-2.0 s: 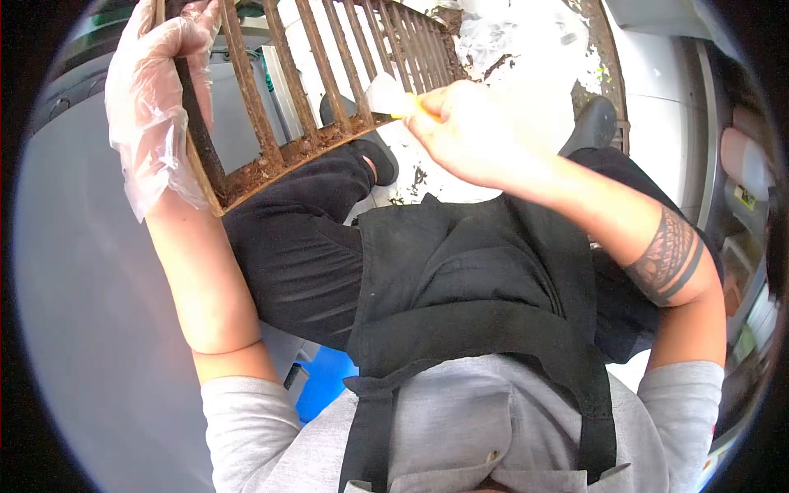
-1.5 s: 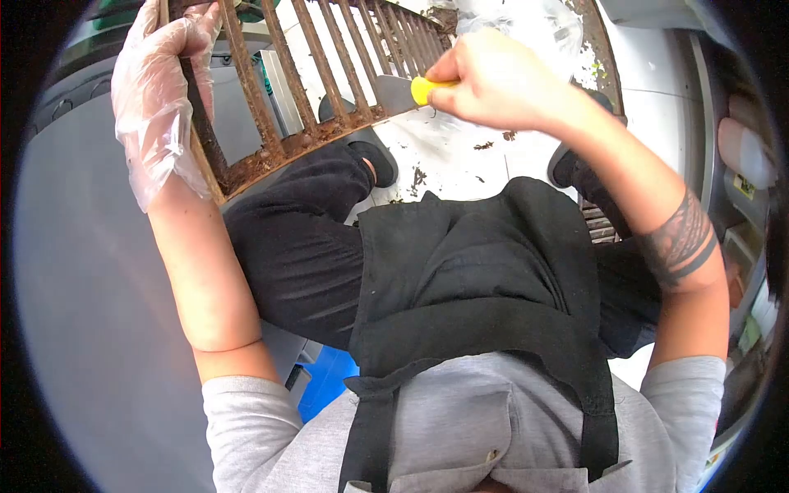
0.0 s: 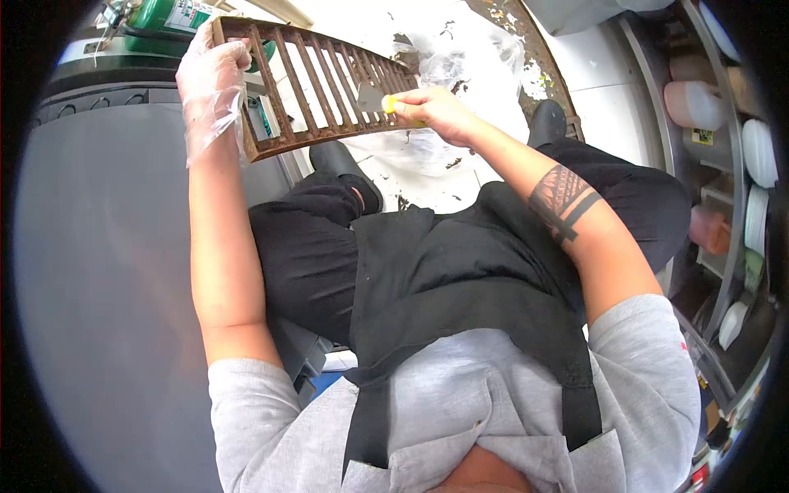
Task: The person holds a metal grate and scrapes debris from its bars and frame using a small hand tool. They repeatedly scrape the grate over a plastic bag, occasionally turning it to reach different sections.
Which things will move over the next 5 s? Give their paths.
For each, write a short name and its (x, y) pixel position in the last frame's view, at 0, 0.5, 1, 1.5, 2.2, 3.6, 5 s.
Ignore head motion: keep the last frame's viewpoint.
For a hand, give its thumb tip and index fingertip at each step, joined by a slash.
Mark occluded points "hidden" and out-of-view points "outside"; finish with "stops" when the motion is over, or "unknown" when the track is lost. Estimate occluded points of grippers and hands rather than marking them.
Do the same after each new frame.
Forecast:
rusty metal drain grate: (335, 86) (331, 84) (330, 84) (325, 84) (329, 86) (373, 58) (390, 29)
yellow-handled scraper: (388, 105) (365, 103) (360, 96) (362, 77) (362, 108) (446, 93) (384, 78)
left hand: (239, 50)/(232, 14) (237, 61)/(224, 20) (238, 60)/(229, 19) (236, 59)/(226, 21) (238, 62)/(224, 22) outside outside
right hand: (392, 107)/(385, 106) (380, 99)/(390, 91) (369, 94)/(360, 92) (366, 71)/(366, 67) (366, 107)/(387, 113) (460, 111)/(469, 103) (399, 78)/(405, 102)

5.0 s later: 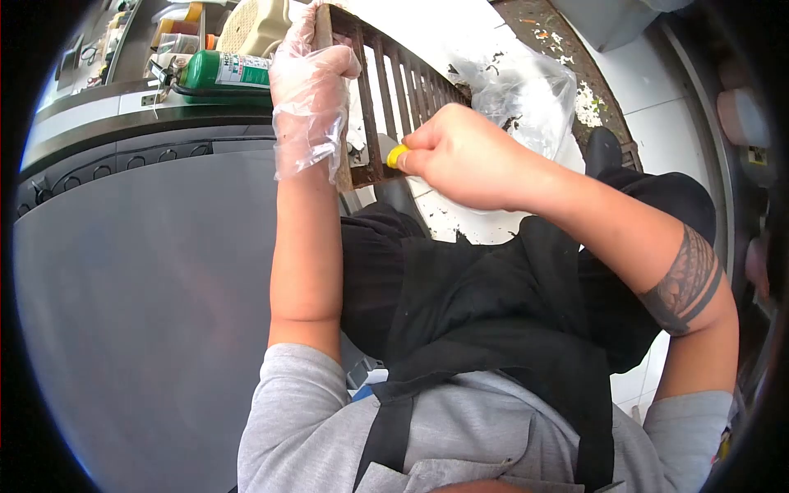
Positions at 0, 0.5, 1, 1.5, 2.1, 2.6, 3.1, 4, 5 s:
rusty metal drain grate: (401, 101) (409, 110) (410, 108) (407, 121) (397, 120) (375, 109) (383, 105) (381, 117) (382, 118)
yellow-handled scraper: (397, 157) (438, 155) (426, 148) (426, 161) (411, 151) (388, 129) (402, 159) (394, 171) (374, 183)
left hand: (350, 53)/(331, 0) (350, 64)/(339, 18) (367, 73)/outside (348, 84)/(328, 10) (345, 85)/(328, 13) (342, 71)/(328, 14) (347, 65)/(328, 9) (330, 74)/(319, 23) (335, 69)/(330, 17)
right hand: (408, 157)/(419, 174) (475, 143)/(465, 134) (458, 136)/(453, 128) (437, 163)/(437, 150) (419, 149)/(421, 143) (404, 135)/(427, 127) (417, 172)/(439, 167) (393, 182)/(401, 166) (370, 188)/(396, 205)

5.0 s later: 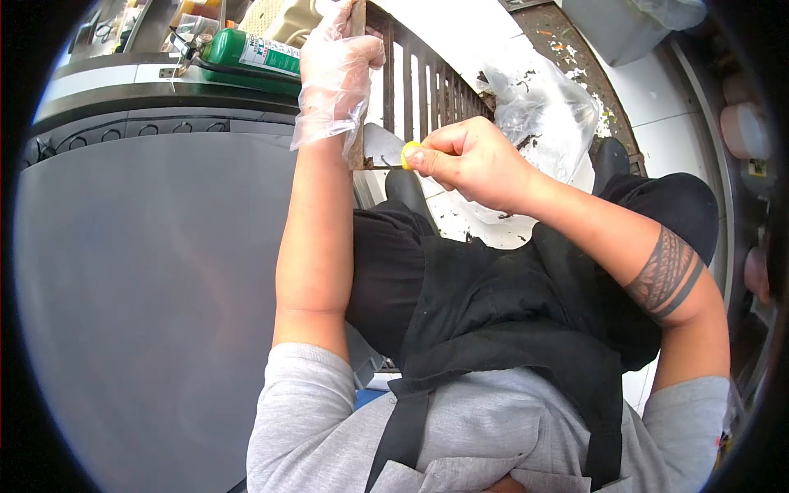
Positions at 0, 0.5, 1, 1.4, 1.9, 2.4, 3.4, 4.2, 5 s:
yellow-handled scraper: (411, 155) (417, 138) (410, 169) (415, 141) (412, 167) (413, 160) (499, 73) (445, 152) (412, 136)
left hand: (380, 42)/outside (374, 47)/(363, 4) (369, 52)/(356, 9) (379, 32)/(364, 4) (343, 15)/(350, 5) (339, 20)/(354, 10) (350, 28)/(349, 15) (353, 10)/outside (352, 13)/outside
right hand: (407, 158)/(429, 181) (421, 147)/(435, 143) (408, 162)/(442, 196) (416, 152)/(447, 154) (406, 155)/(437, 190) (410, 147)/(437, 182) (505, 94)/(508, 75) (457, 161)/(442, 166) (427, 140)/(409, 162)

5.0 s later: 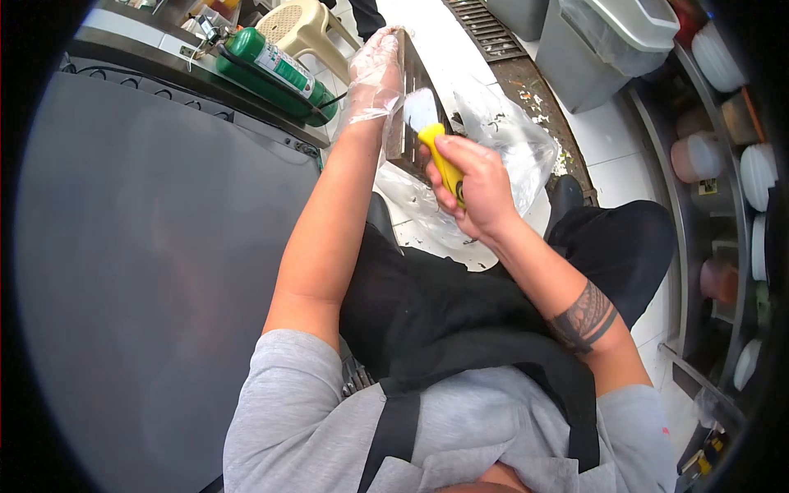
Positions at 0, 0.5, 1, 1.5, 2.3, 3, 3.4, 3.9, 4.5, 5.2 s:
rusty metal drain grate: (422, 111) (423, 112) (428, 128) (432, 134) (430, 128) (422, 128) (412, 137) (413, 147) stops
yellow-handled scraper: (432, 136) (437, 129) (440, 75) (437, 61) (470, 90) (466, 88) (482, 133) (469, 179) (450, 194) (447, 197)
left hand: (391, 38)/(401, 26) (393, 36)/(402, 27) (399, 37)/(408, 28) (402, 34)/(410, 26) (398, 39)/(397, 33) (398, 43)/(390, 29) (381, 82)/(381, 71) (361, 92)/(365, 83) (352, 95)/(350, 85) (350, 96)/(339, 69)
right hand: (444, 139)/(425, 156) (446, 134)/(430, 151) (446, 78)/(433, 94) (432, 62)/(424, 77) (471, 96)/(472, 102) (472, 93)/(475, 102) (483, 145)/(487, 139) (475, 184)/(472, 176) (453, 199)/(451, 191) (449, 200)/(448, 189)

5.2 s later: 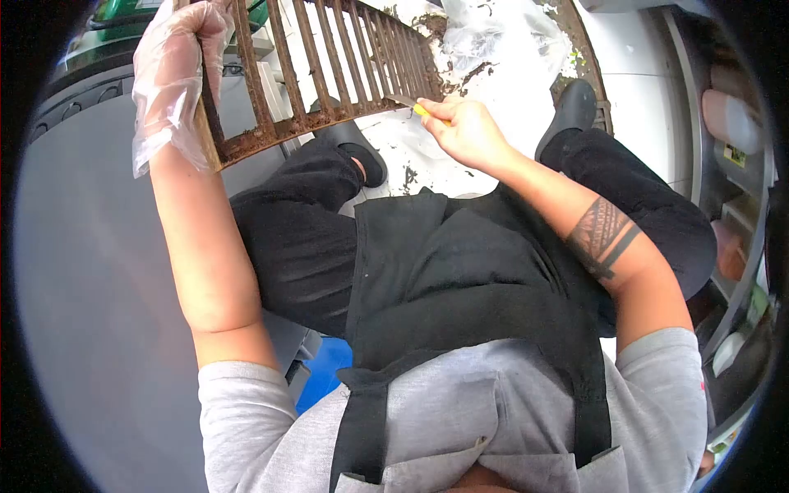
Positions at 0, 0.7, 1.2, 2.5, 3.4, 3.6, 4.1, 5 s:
rusty metal drain grate: (345, 57) (335, 46) (354, 40) (333, 44) (347, 44) (355, 42) (355, 30) (366, 37)
yellow-handled scraper: (420, 110) (405, 65) (403, 17) (414, 80) (416, 82) (411, 62) (410, 72) (414, 62)
left hand: (212, 15)/outside (204, 3)/outside outside outside/(220, 0) outside outside outside outside
right hand: (423, 115)/(421, 97) (409, 69)/(408, 63) (404, 17)/(409, 18) (422, 84)/(416, 72) (428, 79)/(430, 82) (429, 58)/(427, 56) (425, 59)/(423, 58) (436, 73)/(438, 71)

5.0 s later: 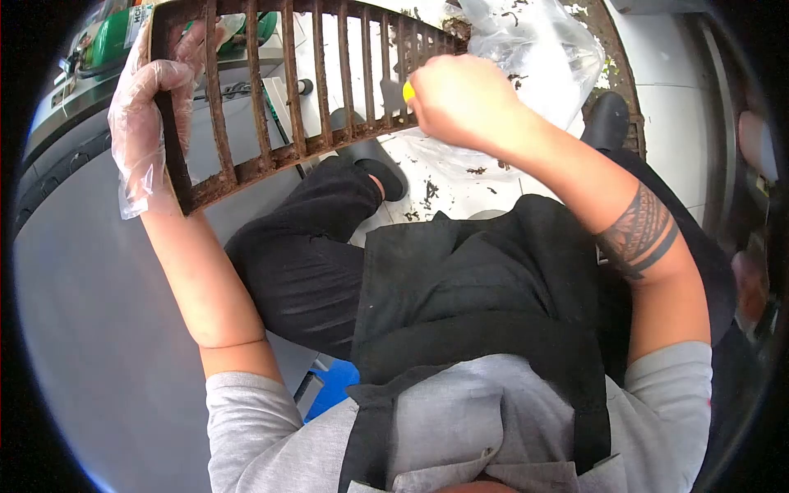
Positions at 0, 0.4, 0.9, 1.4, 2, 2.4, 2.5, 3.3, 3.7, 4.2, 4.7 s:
rusty metal drain grate: (343, 74) (336, 75) (333, 75) (336, 73) (337, 87) (326, 84) (326, 89) (332, 88) stops
yellow-handled scraper: (408, 92) (389, 116) (413, 118) (417, 116) (431, 137) (434, 134) (435, 135) (434, 126) (436, 128) (433, 126) (422, 115)
left hand: (175, 68)/(180, 8) (178, 82)/(192, 11) (173, 79)/(172, 24) (170, 79)/(164, 27) (179, 48)/outside (181, 32)/outside (182, 34)/outside (175, 58)/outside (182, 55)/outside (184, 60)/outside (182, 56)/outside
right hand: (432, 104)/(437, 100) (413, 133)/(418, 128) (416, 126)/(420, 111) (420, 123)/(424, 112) (426, 138)/(441, 155) (433, 148)/(446, 143) (436, 149)/(446, 139) (439, 141)/(446, 127) (445, 141)/(454, 130) (444, 137)/(447, 126) (438, 125)/(444, 112)

